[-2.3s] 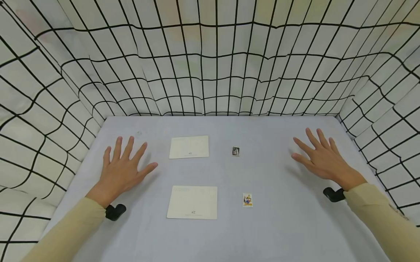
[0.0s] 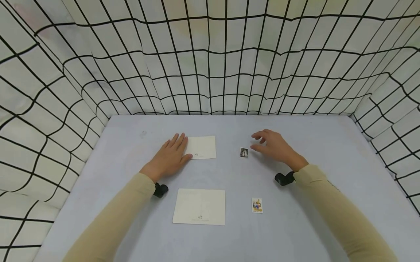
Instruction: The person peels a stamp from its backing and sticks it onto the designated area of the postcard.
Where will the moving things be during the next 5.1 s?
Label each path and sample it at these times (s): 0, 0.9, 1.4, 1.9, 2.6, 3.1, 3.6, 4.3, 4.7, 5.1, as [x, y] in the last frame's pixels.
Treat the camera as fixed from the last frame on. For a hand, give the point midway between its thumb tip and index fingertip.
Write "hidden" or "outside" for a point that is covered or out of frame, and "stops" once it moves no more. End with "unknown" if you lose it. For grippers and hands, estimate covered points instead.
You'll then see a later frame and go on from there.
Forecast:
black-and-white stamp: [244, 153] [243, 153] [243, 154] [241, 152] [236, 153] [233, 157] stops
left hand: [181, 146] [182, 150] [183, 153] [183, 155] [200, 150] [217, 151] [219, 157] stops
right hand: [243, 142] [235, 152] [235, 151] [236, 147] [231, 148] [227, 153] [224, 156] [225, 157] [230, 154] [227, 158]

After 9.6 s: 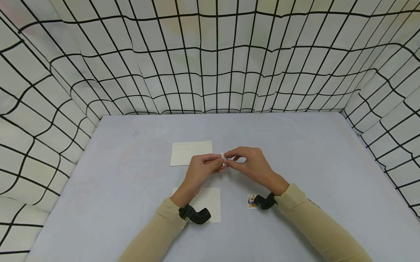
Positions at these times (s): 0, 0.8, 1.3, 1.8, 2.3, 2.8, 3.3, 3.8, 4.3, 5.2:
small white stamp backing: hidden hidden [233, 154] [239, 153] [243, 151] [248, 152] [251, 152] [250, 154] [250, 154] hidden
right hand: [217, 160] [221, 156] [224, 152] [230, 148] [236, 146] [240, 148] [243, 147] [244, 148] [240, 149] [224, 159]

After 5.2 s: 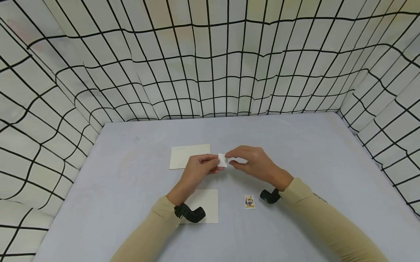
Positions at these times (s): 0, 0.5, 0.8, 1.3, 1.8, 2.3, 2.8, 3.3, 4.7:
black-and-white stamp: [222, 160] [223, 160] [222, 160] [225, 156] [223, 149] [219, 143] [213, 143] [205, 146] [205, 148]
left hand: [212, 159] [213, 159] [213, 159] [206, 155] [190, 146] [180, 147] [179, 152] [181, 154] unknown
right hand: [220, 161] [219, 162] [219, 163] [218, 157] [218, 148] [214, 142] [206, 141] [199, 143] [199, 146]

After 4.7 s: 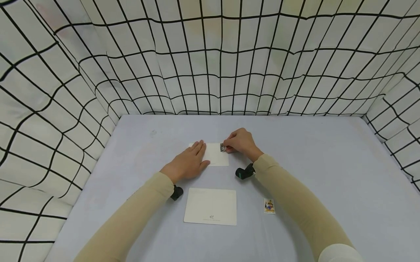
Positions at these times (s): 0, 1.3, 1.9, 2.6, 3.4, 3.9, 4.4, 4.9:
right hand: [217, 144] [219, 145] [217, 148] [213, 157] [214, 161] [214, 159] [212, 157] [214, 162]

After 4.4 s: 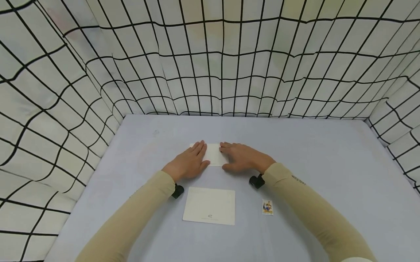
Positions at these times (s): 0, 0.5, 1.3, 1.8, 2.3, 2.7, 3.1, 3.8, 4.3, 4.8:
colorful stamp: [268, 207] [268, 207] [268, 207] [268, 207] [268, 207] [268, 206] [267, 206] [265, 208] [267, 204] [265, 196]
white postcard: [210, 206] [210, 206] [210, 206] [210, 206] [210, 206] [210, 202] [209, 200] hidden hidden [210, 196]
right hand: [213, 157] [214, 162] [235, 155] [251, 168] [262, 192] [261, 205] [260, 206] [258, 204] [259, 199] [258, 190]

